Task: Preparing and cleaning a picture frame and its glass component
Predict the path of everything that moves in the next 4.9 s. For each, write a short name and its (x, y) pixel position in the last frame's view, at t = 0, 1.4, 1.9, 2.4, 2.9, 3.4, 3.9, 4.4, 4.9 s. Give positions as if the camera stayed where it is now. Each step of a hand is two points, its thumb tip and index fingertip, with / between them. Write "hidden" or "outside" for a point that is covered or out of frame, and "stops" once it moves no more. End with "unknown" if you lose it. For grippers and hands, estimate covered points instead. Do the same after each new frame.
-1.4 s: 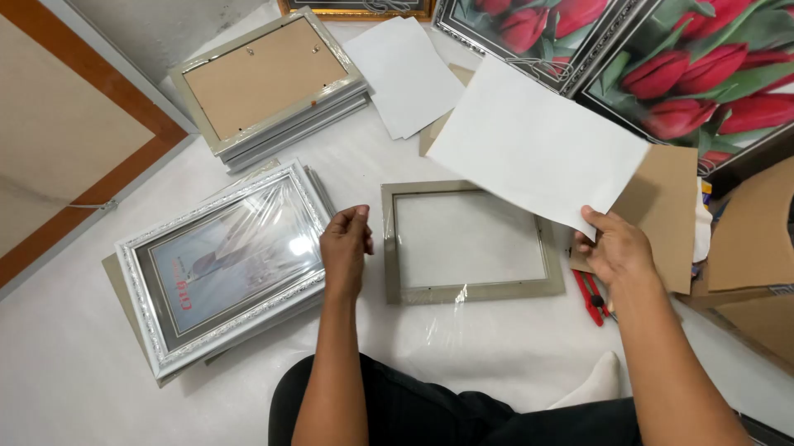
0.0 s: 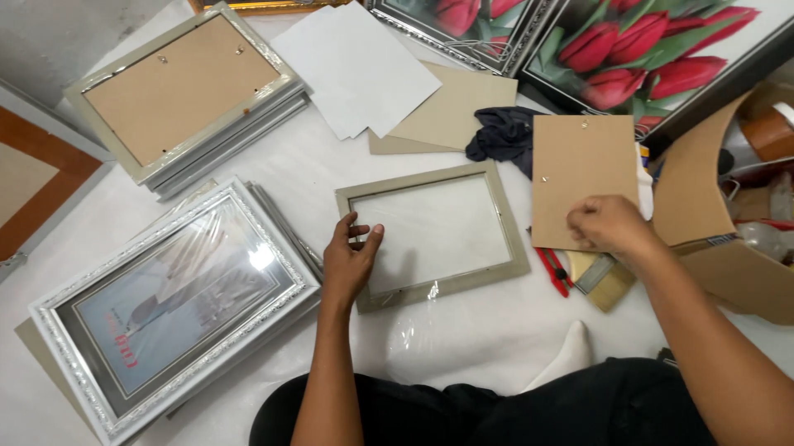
beige picture frame with glass: (432, 235) (429, 236) (421, 228) (427, 244) (426, 251) (426, 251) (426, 248) (423, 253) (418, 250)
paintbrush with orange-tipped handle: (591, 268) (562, 267) (538, 258) (544, 248) (565, 250) (454, 245) (511, 223) (479, 236) (401, 275)
left hand: (380, 229)/(354, 216) (374, 247)/(348, 236) (367, 271)/(340, 266) (402, 298)/(370, 256) (461, 363)/(440, 336) (364, 258)/(355, 239) (359, 255)/(347, 237) (352, 257)/(340, 236) (343, 247)/(332, 235)
right hand: (574, 223)/(568, 225) (545, 265)/(546, 265) (525, 259)/(522, 255) (528, 246)/(532, 238) (536, 220)/(539, 223) (466, 248)/(458, 235) (522, 219)/(518, 217) (484, 237)/(480, 234) (416, 267)/(405, 264)

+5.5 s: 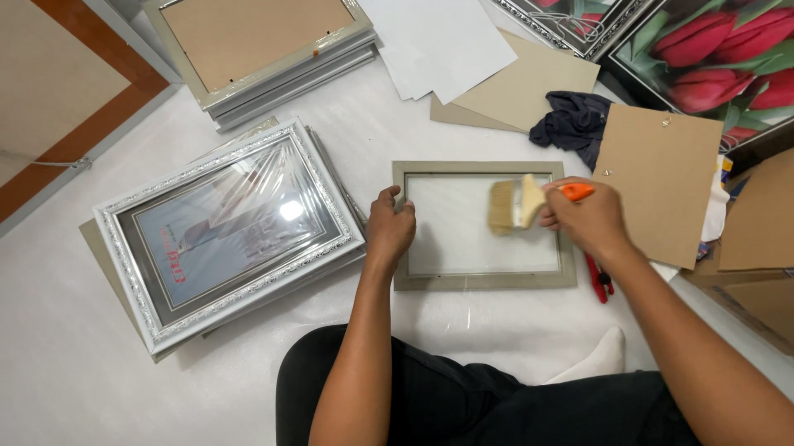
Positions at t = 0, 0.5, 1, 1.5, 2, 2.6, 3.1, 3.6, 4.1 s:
paintbrush with orange-tipped handle: (533, 201) (515, 224) (509, 235) (465, 248) (509, 237) (572, 235) (516, 230) (504, 230) (526, 229)
left hand: (409, 207)/(397, 192) (412, 214)/(399, 196) (414, 216)/(398, 197) (412, 214)/(395, 200) (411, 216)/(395, 203) (413, 216)/(399, 204) (412, 221)/(398, 204) (415, 220)/(398, 205) (465, 244)/(441, 205)
right hand: (545, 201)/(536, 192) (529, 230)/(520, 218) (506, 235)/(510, 225) (461, 252)/(462, 231) (512, 234)/(509, 219) (576, 225)/(576, 217) (520, 225)/(516, 213) (507, 226)/(504, 214) (533, 217)/(532, 211)

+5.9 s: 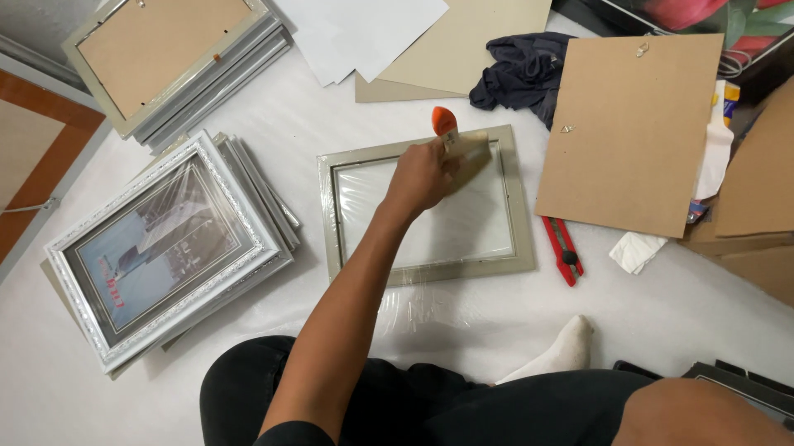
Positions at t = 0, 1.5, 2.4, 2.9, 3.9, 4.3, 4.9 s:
beige picture frame with glass: (426, 208) (426, 208) (426, 208) (426, 208) (430, 234) (438, 236) (431, 236)
paintbrush with orange-tipped handle: (457, 146) (455, 185) (418, 216) (428, 254) (439, 235) (378, 180) (523, 177)
left hand: (459, 173)/(448, 170) (438, 193)/(448, 175) (410, 232)/(400, 227) (415, 278)/(417, 262) (343, 199)/(347, 176) (340, 199)/(335, 174) (342, 194)/(328, 167)
right hand: (687, 358)/(667, 365) outside (567, 197)/(544, 196) (438, 280)/(432, 241) (419, 256)/(428, 277) (370, 207)/(375, 228) (512, 195)/(528, 205)

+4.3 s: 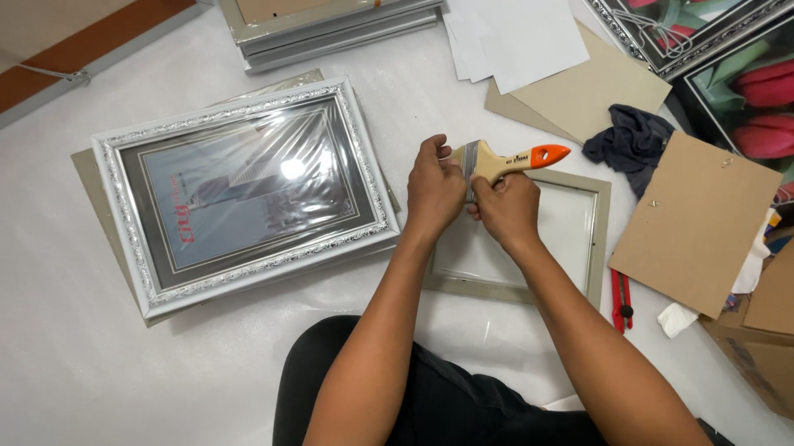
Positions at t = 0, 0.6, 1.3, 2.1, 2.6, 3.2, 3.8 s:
paintbrush with orange-tipped handle: (496, 162) (593, 200) (606, 225) (541, 212) (567, 220) (637, 203) (628, 179)
right hand: (475, 185)/(474, 206) (579, 213)/(585, 225) (602, 235)/(605, 214) (546, 244)/(544, 203) (582, 247)/(573, 212) (637, 223)/(645, 223) (627, 198)/(634, 205)

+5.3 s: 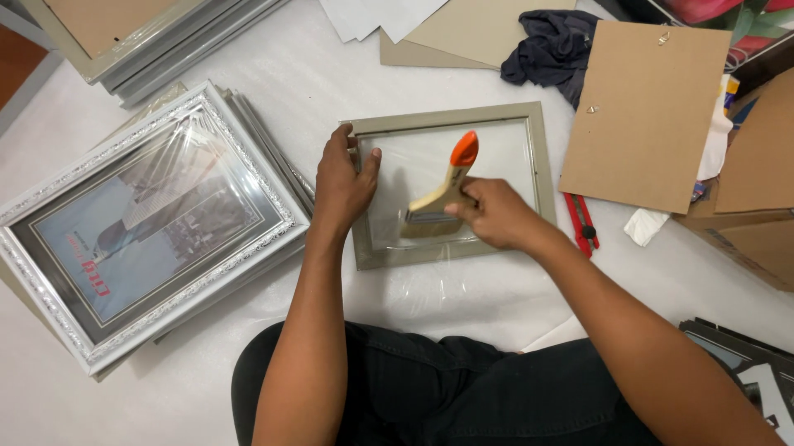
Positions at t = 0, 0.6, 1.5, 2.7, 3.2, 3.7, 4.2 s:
paintbrush with orange-tipped handle: (443, 196) (394, 193) (386, 173) (507, 187) (623, 267) stops
folded white tissue: (645, 225) (645, 225) (645, 225) (645, 225) (645, 225) (634, 222) (525, 182)
left hand: (374, 151)/(346, 128) (358, 141)/(325, 120) (349, 138)/(314, 121) (358, 139)/(327, 126) (365, 141)/(333, 126) (367, 143)/(334, 127) (430, 151)/(408, 116)
right hand: (452, 212)/(470, 221) (423, 205)/(431, 207) (408, 176)/(417, 158) (516, 178)/(519, 163) (600, 247)/(618, 236) (622, 263)/(605, 236) (558, 180)/(539, 171)

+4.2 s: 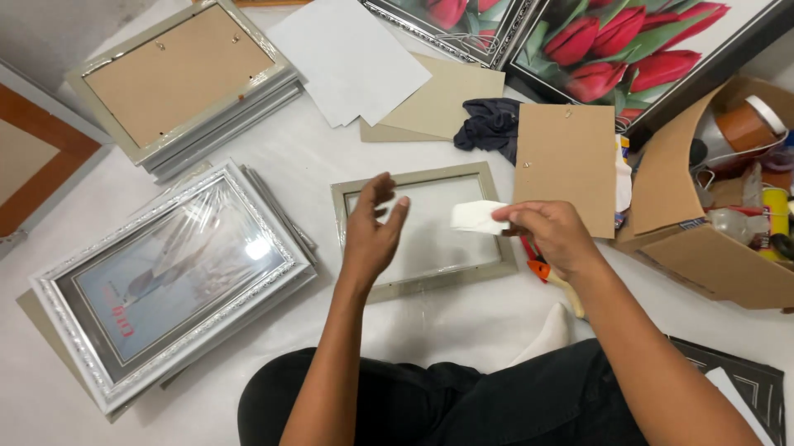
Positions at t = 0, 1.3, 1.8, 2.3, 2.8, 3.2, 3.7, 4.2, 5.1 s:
folded white tissue: (479, 217) (438, 209) (440, 214) (438, 222) (435, 214) (443, 214) (447, 220) (453, 219) (443, 213)
left hand: (406, 202)/(387, 177) (436, 227)/(427, 220) (431, 227)/(424, 220) (422, 225)/(427, 217) (427, 223)/(419, 210) (437, 228)/(427, 211) (428, 227)/(417, 210) (411, 223)/(410, 227) (378, 212)/(368, 199)
right hand: (514, 218)/(498, 212) (445, 211)/(446, 211) (443, 223)/(444, 220) (454, 232)/(436, 228) (444, 222)/(443, 224) (447, 217)/(444, 218) (455, 223)/(455, 220) (497, 224)/(495, 225) (445, 244)/(445, 221)

